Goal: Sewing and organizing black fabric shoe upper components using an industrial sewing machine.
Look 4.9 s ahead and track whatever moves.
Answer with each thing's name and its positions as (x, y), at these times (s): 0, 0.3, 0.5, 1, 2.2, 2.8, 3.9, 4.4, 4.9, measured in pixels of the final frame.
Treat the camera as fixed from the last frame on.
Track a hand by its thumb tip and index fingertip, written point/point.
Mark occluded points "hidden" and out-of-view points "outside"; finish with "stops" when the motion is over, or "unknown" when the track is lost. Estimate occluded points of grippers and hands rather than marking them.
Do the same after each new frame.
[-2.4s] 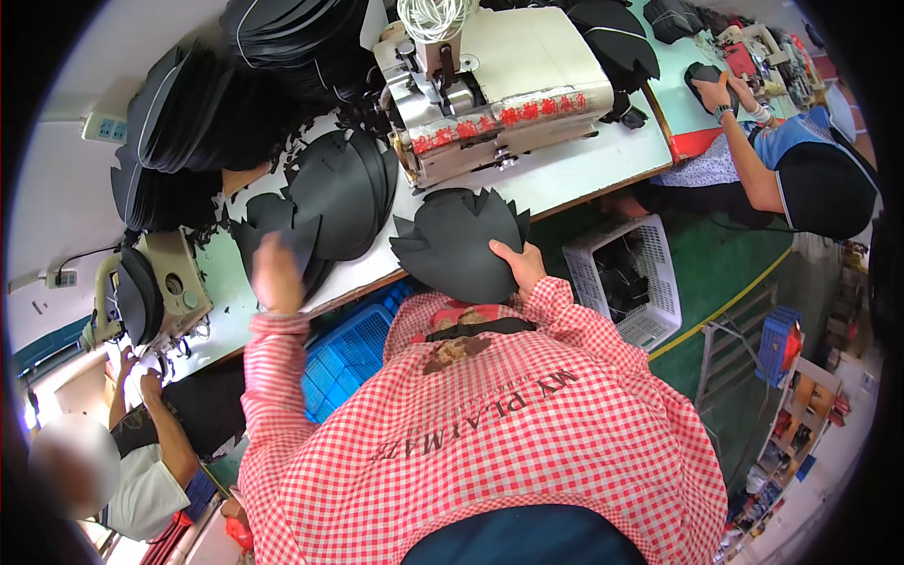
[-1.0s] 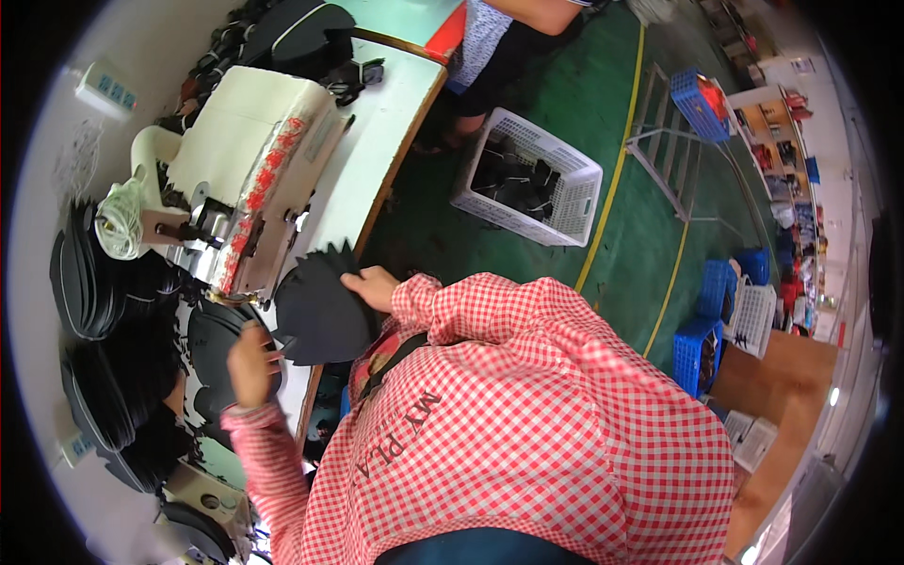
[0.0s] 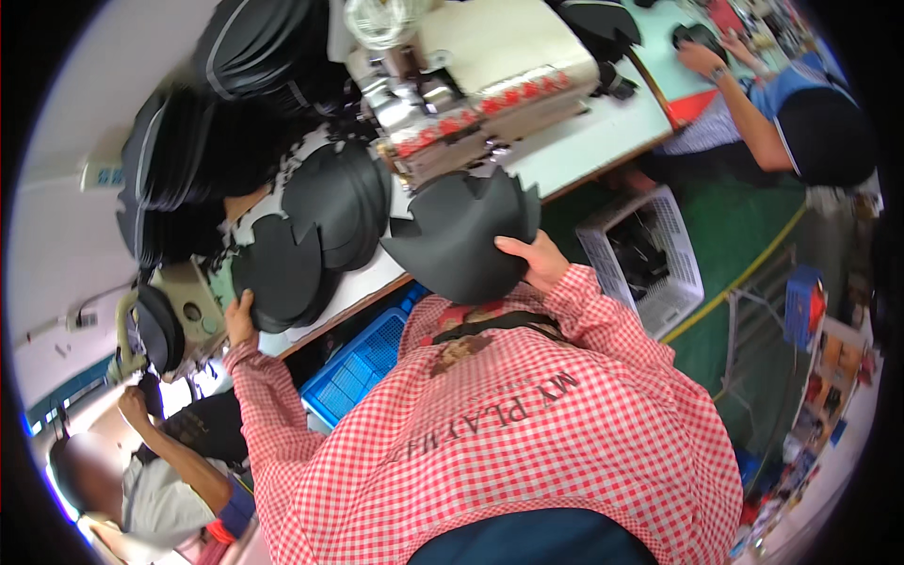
stack of black notched shoe uppers: (463, 237) (475, 237) (476, 234) (483, 235) (488, 243) (468, 235) (443, 221) (471, 218) (482, 226)
black notched shoe upper piece: (278, 267) (289, 263) (280, 265) (441, 246) (479, 244) hidden hidden hidden hidden
left hand: (246, 286)/(251, 284) (253, 280)/(258, 282) (261, 258)/(265, 257) (423, 242)/(415, 245) (468, 241)/(471, 223) (450, 229)/(444, 196) (416, 196)/(407, 199) (461, 216)/(449, 223) (245, 277)/(247, 272)
right hand: (499, 243)/(491, 229) (501, 243)/(502, 235) (503, 242)/(509, 236) (502, 241)/(506, 241) (502, 254)/(509, 254) (486, 251)/(507, 250) (471, 211)/(468, 224) (465, 238)/(481, 224) (508, 238)/(506, 228)

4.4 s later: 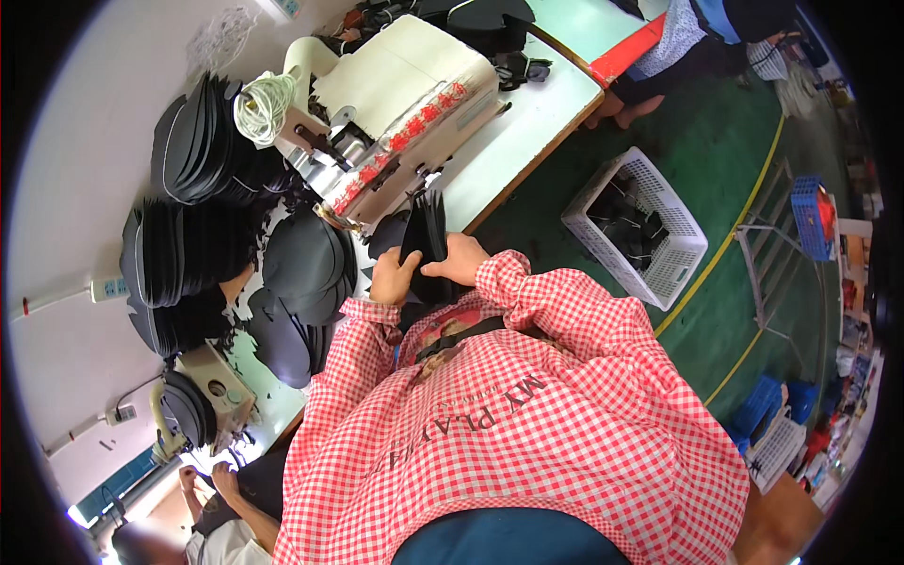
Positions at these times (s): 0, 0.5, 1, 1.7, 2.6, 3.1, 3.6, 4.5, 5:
stack of black notched shoe uppers: (427, 247) (437, 252) (436, 253) (437, 250) (427, 260) (344, 276) (342, 274) (318, 255) (296, 243)
small pile of black shoe uppers: (288, 340) (288, 340) (288, 340) (288, 340) (288, 340) (288, 340) (288, 340) (304, 329) (302, 318)
large pile of black shoe uppers: (307, 266) (307, 266) (307, 266) (307, 266) (307, 266) (307, 266) (307, 266) (334, 270) (315, 257)
black notched shoe upper piece: hidden hidden hidden (275, 338) (236, 257) (349, 261) hidden hidden hidden
left hand: (415, 249)/(410, 258) (251, 353)/(252, 348) (363, 306)/(348, 293) (441, 265)/(431, 255) (274, 307)/(265, 292) (360, 279)/(360, 275) (342, 270)/(367, 266) (282, 348)/(281, 357) (280, 332)/(279, 338)
right hand: (424, 268)/(439, 250) (465, 255)/(464, 245) (464, 251)/(463, 248) (452, 252)/(453, 252) (455, 251)/(449, 248) (364, 307)/(363, 281) (357, 289)/(372, 254) (346, 247)/(373, 239) (320, 233)/(339, 232)

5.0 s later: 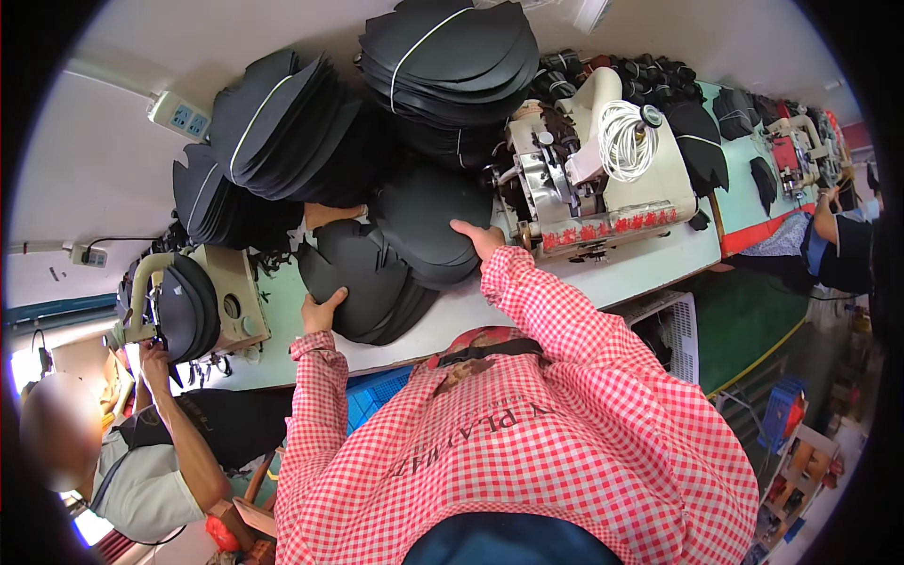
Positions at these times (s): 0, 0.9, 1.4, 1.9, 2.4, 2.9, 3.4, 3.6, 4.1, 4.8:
stack of black notched shoe uppers: (431, 219) (465, 296) (485, 293) (495, 292) (489, 271) (539, 279) stops
black notched shoe upper piece: hidden hidden hidden hidden hidden (477, 267) (477, 267) (480, 266) (542, 265) (516, 250)
left hand: (342, 287)/(327, 289) (402, 234)/(391, 225) (460, 262)/(442, 227) (430, 240)/(412, 207) (389, 253)/(396, 254) (440, 231)/(446, 185) (458, 235)/(469, 221) (457, 234)/(462, 229) (519, 285)/(521, 274) (509, 209)/(508, 221)
right hand: (455, 223)/(463, 230) (484, 296)/(513, 279) (473, 290)/(480, 272) (481, 299)/(496, 284) (471, 309)/(483, 307) (582, 255)/(581, 262) (573, 256)/(579, 267) (573, 257)/(579, 271) (607, 294)/(598, 278) (517, 271)/(507, 244)

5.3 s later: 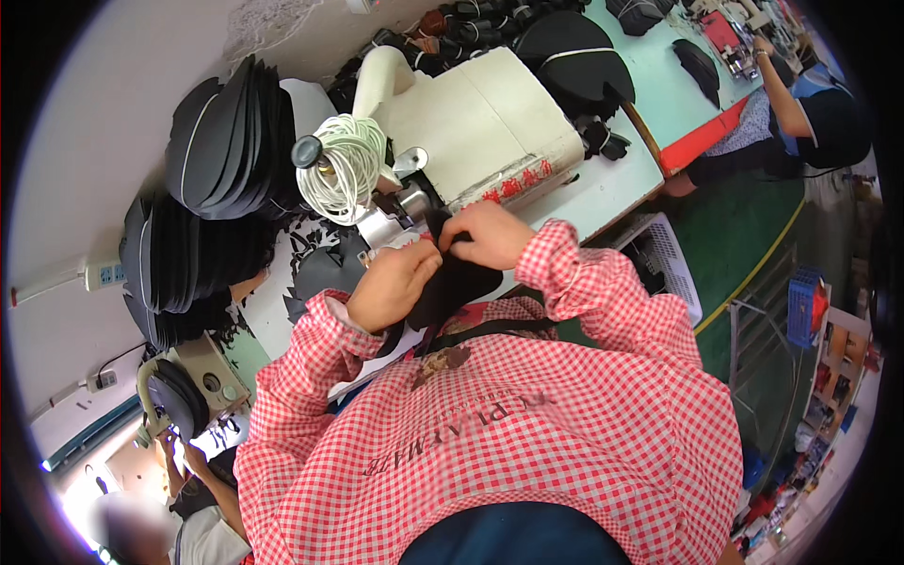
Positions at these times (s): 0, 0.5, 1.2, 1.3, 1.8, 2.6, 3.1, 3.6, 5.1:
black notched shoe upper piece: (452, 275) (432, 220) (506, 121) (506, 121) (506, 121) (506, 121) hidden hidden hidden
black notched shoe upper piece: hidden hidden (355, 302) (351, 304) (359, 289) (458, 208) (507, 109) (506, 119) (506, 119)
black notched shoe upper piece: hidden hidden hidden hidden hidden hidden (357, 303) (351, 306) (443, 198)
left hand: (421, 250)/(420, 247) (386, 224)/(391, 229) (331, 283)/(330, 264) (338, 293)/(338, 282) (363, 245)/(364, 260) (394, 243)/(404, 250) (342, 242)/(341, 230) (350, 325)/(348, 316) (388, 217)/(393, 236)
right hand: (455, 245)/(443, 233) (466, 220)/(452, 196) (458, 250)/(450, 235) (454, 297)/(439, 284) (387, 303)/(370, 278) (490, 205)/(479, 184) (552, 126)/(527, 103) (454, 311)/(433, 303) (468, 193)/(459, 172)

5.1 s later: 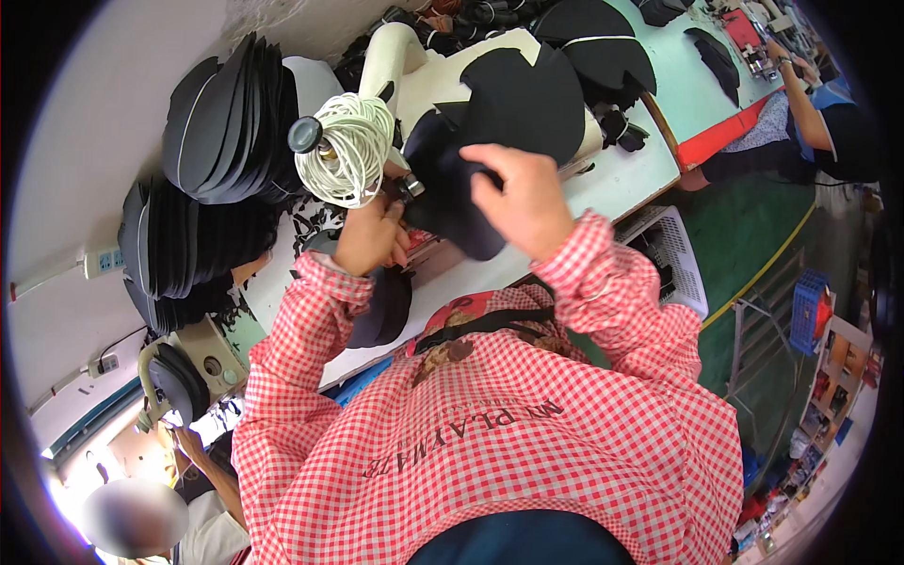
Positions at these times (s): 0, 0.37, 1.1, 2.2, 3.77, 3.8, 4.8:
black notched shoe upper piece: (452, 184) (525, 97) (532, 109) (532, 109) (532, 109) (532, 109) hidden
black notched shoe upper piece: (377, 304) (356, 285) (392, 280) (365, 289) (441, 203) (447, 198) (537, 110)
black notched shoe upper piece: hidden hidden hidden hidden (376, 302) (376, 302) (359, 295)
left hand: (395, 202)/(400, 222) (335, 273)/(336, 242) (364, 294)/(364, 286) (361, 235)/(364, 248) (387, 201)/(389, 211) (389, 201)/(391, 213) (339, 297)/(338, 275)
right hand: (479, 180)/(470, 158) (516, 149)/(512, 143) (461, 295)/(442, 280) (394, 286)/(383, 260) (460, 181)/(450, 156) (472, 175)/(462, 148) (453, 297)/(435, 281)

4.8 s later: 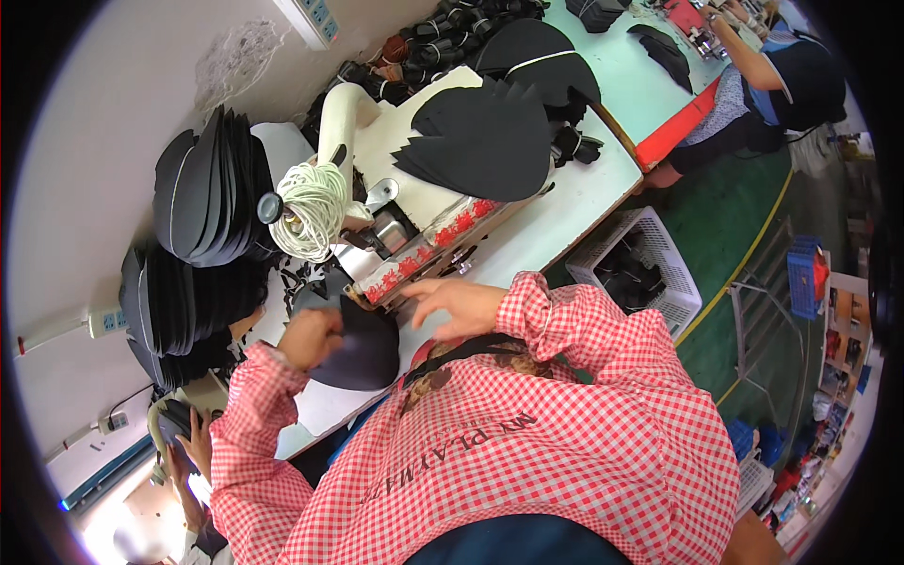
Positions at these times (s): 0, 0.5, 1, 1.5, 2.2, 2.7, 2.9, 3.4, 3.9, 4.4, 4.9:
black notched shoe upper piece: (349, 336) (346, 326) (366, 323) (331, 318) (453, 226) (468, 148) stops
black notched shoe upper piece: hidden hidden hidden hidden (354, 337) (354, 337) (347, 328) (375, 317) (333, 308) (434, 232) (409, 240)
left hand: (332, 340)/(328, 320) (342, 272)/(349, 277) (348, 266)/(356, 270) (340, 262)/(345, 268) (384, 272)/(398, 280) (339, 274)/(340, 270) (325, 323)/(321, 299) (368, 308)/(363, 309) (349, 250)/(357, 250) (383, 271)/(396, 278) (364, 259)/(369, 271)
right hand: (437, 329)/(418, 317) (372, 328)/(353, 301) (391, 309)/(379, 292) (357, 337)/(347, 299) (491, 223)/(478, 206) (525, 151)/(527, 94) (499, 177)/(484, 160) (421, 321)/(403, 308) (376, 317)/(358, 292) (479, 239)/(465, 226) (438, 238)/(427, 219)

